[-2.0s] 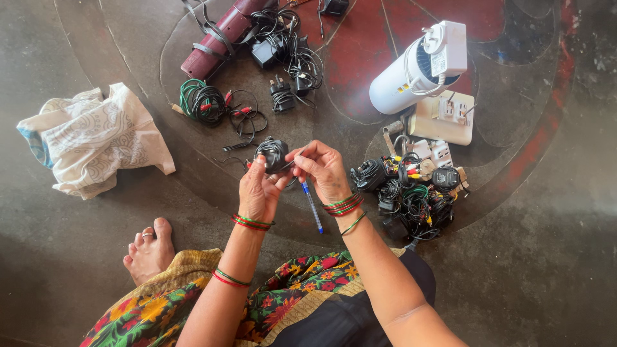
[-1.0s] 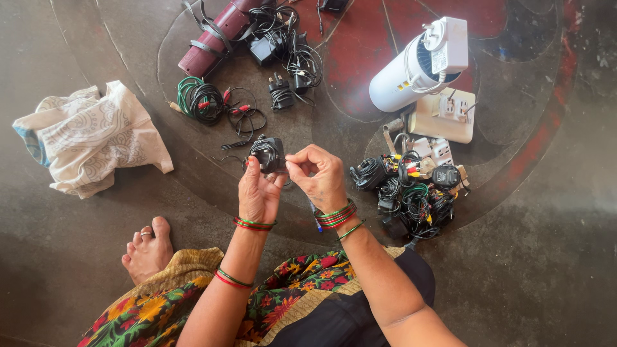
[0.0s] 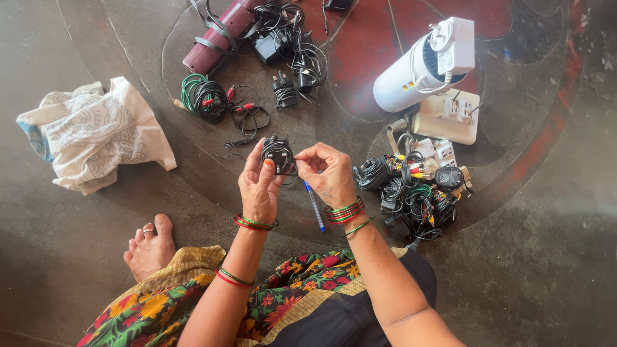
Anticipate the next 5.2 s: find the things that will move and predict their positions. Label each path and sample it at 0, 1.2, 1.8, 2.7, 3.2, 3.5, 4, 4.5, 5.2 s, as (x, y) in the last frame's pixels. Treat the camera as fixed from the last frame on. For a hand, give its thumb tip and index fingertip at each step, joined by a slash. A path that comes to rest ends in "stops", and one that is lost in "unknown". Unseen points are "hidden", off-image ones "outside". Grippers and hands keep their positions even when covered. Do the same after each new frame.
black power adapter with wrapped cord: (278, 156) (273, 159) (266, 169) (274, 169) (276, 170) (277, 171) (274, 169) (280, 170) (374, 131)
left hand: (269, 161)/(264, 140) (253, 160)/(273, 148) (239, 157)/(269, 146) (257, 162)/(266, 147) (261, 163)/(267, 148) (262, 164)/(270, 149) (256, 162)/(264, 151) (264, 165)/(259, 158) (252, 159)/(249, 153)
right hand: (299, 162)/(299, 160) (292, 163)/(292, 159) (287, 166)/(287, 161) (287, 172)/(286, 166) (287, 168)/(286, 167) (290, 167)/(289, 171) (284, 164)/(281, 163) (289, 175)/(285, 153) (365, 136)/(376, 117)

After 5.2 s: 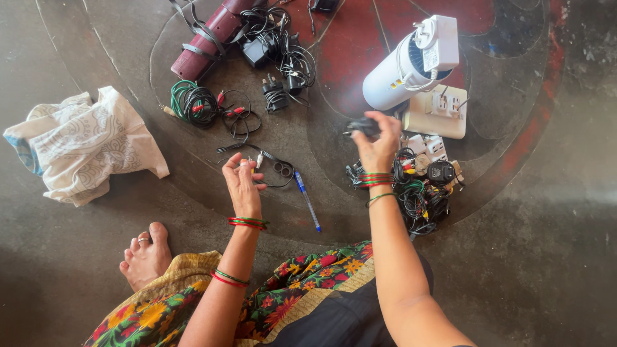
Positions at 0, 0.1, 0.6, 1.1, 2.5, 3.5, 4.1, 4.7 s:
black power adapter with wrapped cord: (364, 128) (376, 128) (372, 132) (376, 132) (351, 108) stops
black RCA cable with coloured plugs: (256, 150) (256, 150) (256, 150) (256, 150) (363, 200) (415, 248) outside (325, 213)
left hand: (244, 161)/(241, 155) (243, 160)/(239, 155) (240, 158)/(234, 152) (227, 156)/(216, 149) (331, 116)/(325, 110) outside (245, 50)/(259, 83) (244, 106)/(256, 102)
right hand: (356, 134)/(367, 115) (369, 133)/(380, 115) (360, 143)/(378, 132) (364, 125)/(379, 125) (312, 128)/(306, 128) (315, 173)/(318, 177) (311, 130)/(289, 125) (353, 107)/(340, 111)

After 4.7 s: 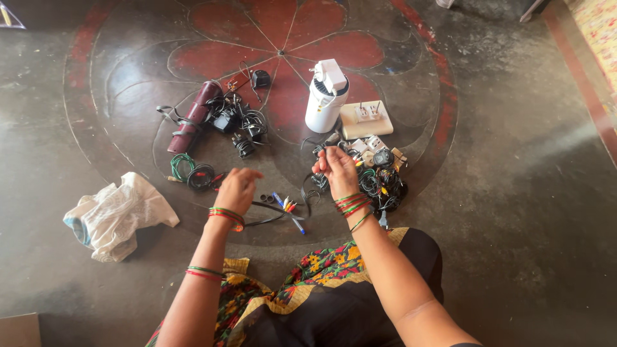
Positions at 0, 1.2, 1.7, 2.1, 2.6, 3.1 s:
black RCA cable with coloured plugs: (305, 193) (279, 190) (250, 181) (239, 195) (292, 182) (296, 183)
left hand: (251, 180)/(259, 174) (268, 168)/(278, 183) (140, 146)/(152, 137) (126, 145)/(142, 144) (264, 192)/(268, 208) (272, 193)/(269, 213)
right hand: (330, 149)/(321, 156) (295, 176)/(290, 186) (291, 194)/(287, 198) (291, 198)/(288, 198) (333, 162)/(329, 162) (336, 156)/(334, 156)

